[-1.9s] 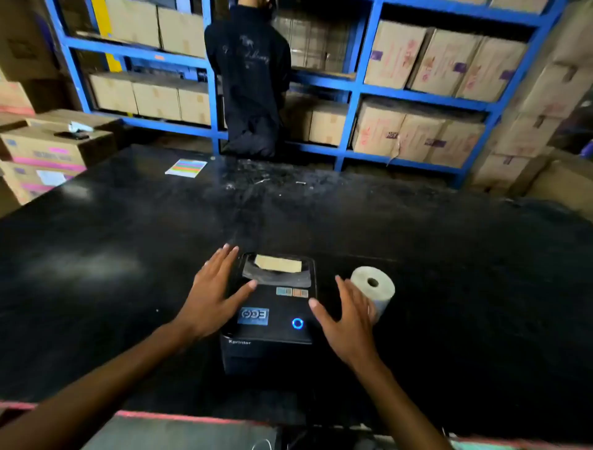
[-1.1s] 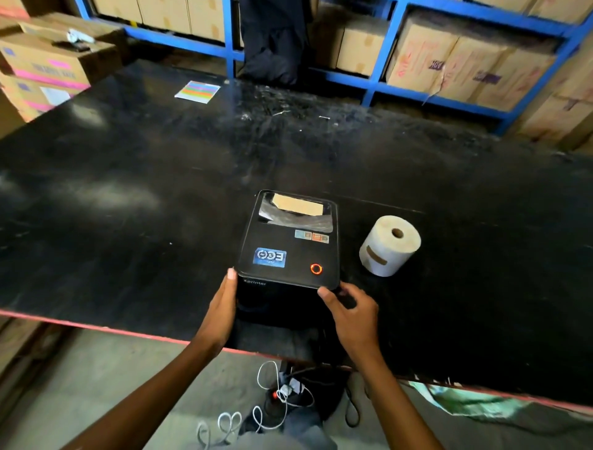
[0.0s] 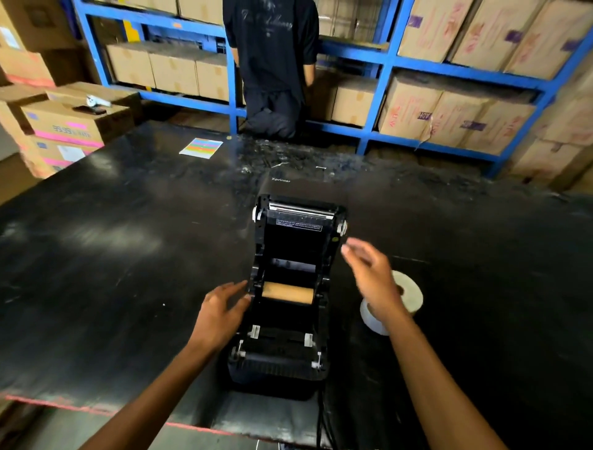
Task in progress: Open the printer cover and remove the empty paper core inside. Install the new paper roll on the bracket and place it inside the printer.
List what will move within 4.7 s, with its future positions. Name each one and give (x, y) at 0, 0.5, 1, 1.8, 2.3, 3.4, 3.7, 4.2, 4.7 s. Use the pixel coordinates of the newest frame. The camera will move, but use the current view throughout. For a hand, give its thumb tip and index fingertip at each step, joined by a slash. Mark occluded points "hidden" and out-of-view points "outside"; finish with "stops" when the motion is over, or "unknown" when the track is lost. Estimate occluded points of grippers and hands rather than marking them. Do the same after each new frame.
empty brown cardboard core: (288, 293) (299, 275) (386, 328) (449, 372) (387, 356) (417, 381) stops
white paper roll: (394, 302) (394, 302) (394, 302) (394, 302) (394, 302) (393, 301) (408, 300) (432, 288) (438, 291)
black roll holder spindle: hidden (326, 277) (411, 332) (476, 373) (455, 384) (434, 398) stops
black spindle end plate: hidden (269, 270) (358, 314) (414, 356) (420, 353) stops
small brown tape strip: (378, 313) (378, 313) (378, 313) (378, 313) (378, 313) (384, 307) (409, 294) (444, 293) (461, 297)
left hand: (248, 298)/(245, 283) (278, 285)/(274, 257) (356, 328)/(356, 304) (410, 354)/(400, 348) (372, 363)/(372, 353) (369, 295)/(373, 311) (398, 279)/(404, 294) (435, 281)/(432, 284) (455, 285)/(432, 285)
right hand: (340, 250)/(341, 242) (319, 291)/(323, 274) (412, 334)/(420, 326) (476, 372)/(481, 366) (471, 381)/(474, 374) (397, 301)/(401, 290) (434, 292)/(429, 294) (461, 287)/(447, 270) (463, 290)/(453, 278)

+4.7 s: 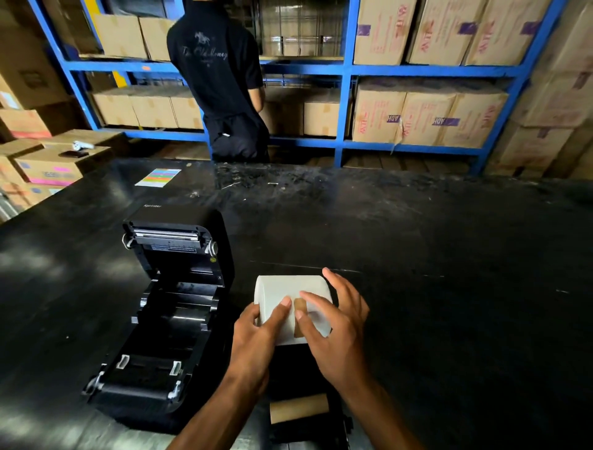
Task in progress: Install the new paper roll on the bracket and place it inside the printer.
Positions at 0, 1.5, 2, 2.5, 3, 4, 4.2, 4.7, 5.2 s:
white paper roll: (292, 308) (269, 329) (257, 342) (263, 357) (283, 348) (305, 319) (310, 306) (337, 325) (327, 338)
black roll holder spindle: (310, 429) (310, 429) (310, 429) (317, 430) (353, 351) hidden hidden (301, 317) (289, 328)
black spindle end plate: (298, 377) (298, 377) (298, 377) hidden hidden hidden hidden (285, 373) (284, 321)
small brown tape strip: (300, 315) (340, 352) stops
left hand: (292, 301)/(292, 301) (257, 314)/(264, 321) (242, 328)/(251, 334) (248, 342)/(252, 345) (263, 331)/(266, 335) (295, 295)/(286, 301) (297, 280)/(292, 290) (287, 377)/(284, 355) (281, 337)/(283, 318)
right hand: (298, 306)/(298, 293) (341, 347)/(342, 346) (351, 340)/(353, 342) (338, 421)/(352, 422) (382, 357)/(384, 356) (332, 297)/(335, 283) (330, 285)/(322, 285) (359, 299)/(343, 307) (348, 314)/(334, 319)

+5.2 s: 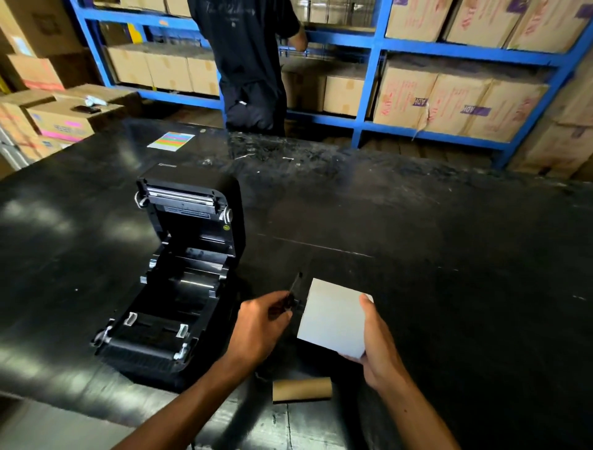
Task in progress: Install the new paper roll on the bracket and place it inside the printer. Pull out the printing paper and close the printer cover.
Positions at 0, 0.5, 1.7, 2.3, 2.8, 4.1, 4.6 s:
white paper roll: (335, 318) (313, 312) (151, 271) (169, 275) (170, 280) (174, 283) (174, 283)
black spindle end plate: (294, 297) (278, 298) hidden hidden hidden hidden hidden
left hand: (289, 312)/(292, 294) (271, 322)/(275, 291) (135, 263)/(135, 275) (145, 274)/(155, 265) (143, 283)/(153, 272) (140, 306)/(135, 298) (138, 307)/(134, 297)
right hand: (361, 296)/(345, 300) (337, 288)/(320, 294) (162, 263)/(191, 238) (180, 280)/(207, 256) (182, 285)/(208, 260) (184, 318)/(177, 326) (179, 319)/(179, 331)

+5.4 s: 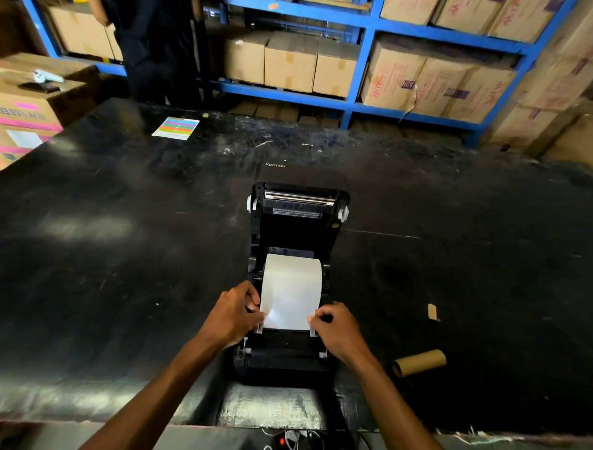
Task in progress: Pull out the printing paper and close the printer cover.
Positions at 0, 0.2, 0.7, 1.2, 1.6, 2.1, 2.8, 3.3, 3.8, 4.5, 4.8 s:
white paper roll: (292, 285) (291, 286) (292, 285) (290, 285) (292, 286) (291, 287) (291, 290) (292, 290) (291, 294) (282, 395) (282, 395)
left hand: (264, 314)/(257, 306) (259, 314)/(256, 305) (257, 316)/(251, 311) (257, 313)/(250, 310) (259, 314)/(253, 311) (259, 311)/(254, 309) (261, 313)/(259, 309) (270, 355)/(271, 338) (259, 388)/(262, 390) (252, 390)/(242, 395) (226, 329)/(237, 350)
right hand: (307, 320)/(313, 329) (310, 318)/(311, 323) (308, 320)/(311, 324) (305, 318)/(306, 325) (309, 320)/(308, 326) (306, 320)/(306, 330) (302, 367)/(301, 348) (309, 346)/(306, 342) (304, 394)/(305, 393) (310, 407)/(310, 399) (322, 219)/(327, 195)

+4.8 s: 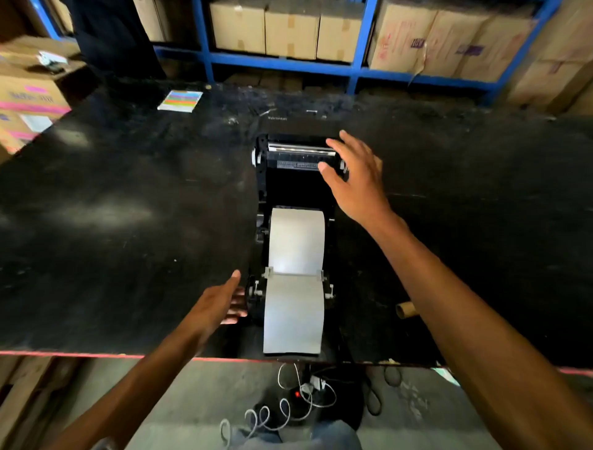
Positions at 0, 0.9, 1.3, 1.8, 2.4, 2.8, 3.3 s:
black label printer cover: (299, 158) (296, 232) (296, 241) stops
left hand: (238, 272)/(250, 292) (229, 248)/(229, 264) (245, 268)/(228, 261) (250, 273)/(252, 293) (245, 273)/(252, 291) (249, 270)/(251, 291) (244, 271)/(251, 289)
right hand: (323, 163)/(328, 141) (320, 280)/(341, 236) (336, 266)/(348, 244) (339, 274)/(329, 275) (341, 272)/(337, 286) (342, 271)/(335, 285) (344, 271)/(335, 279)

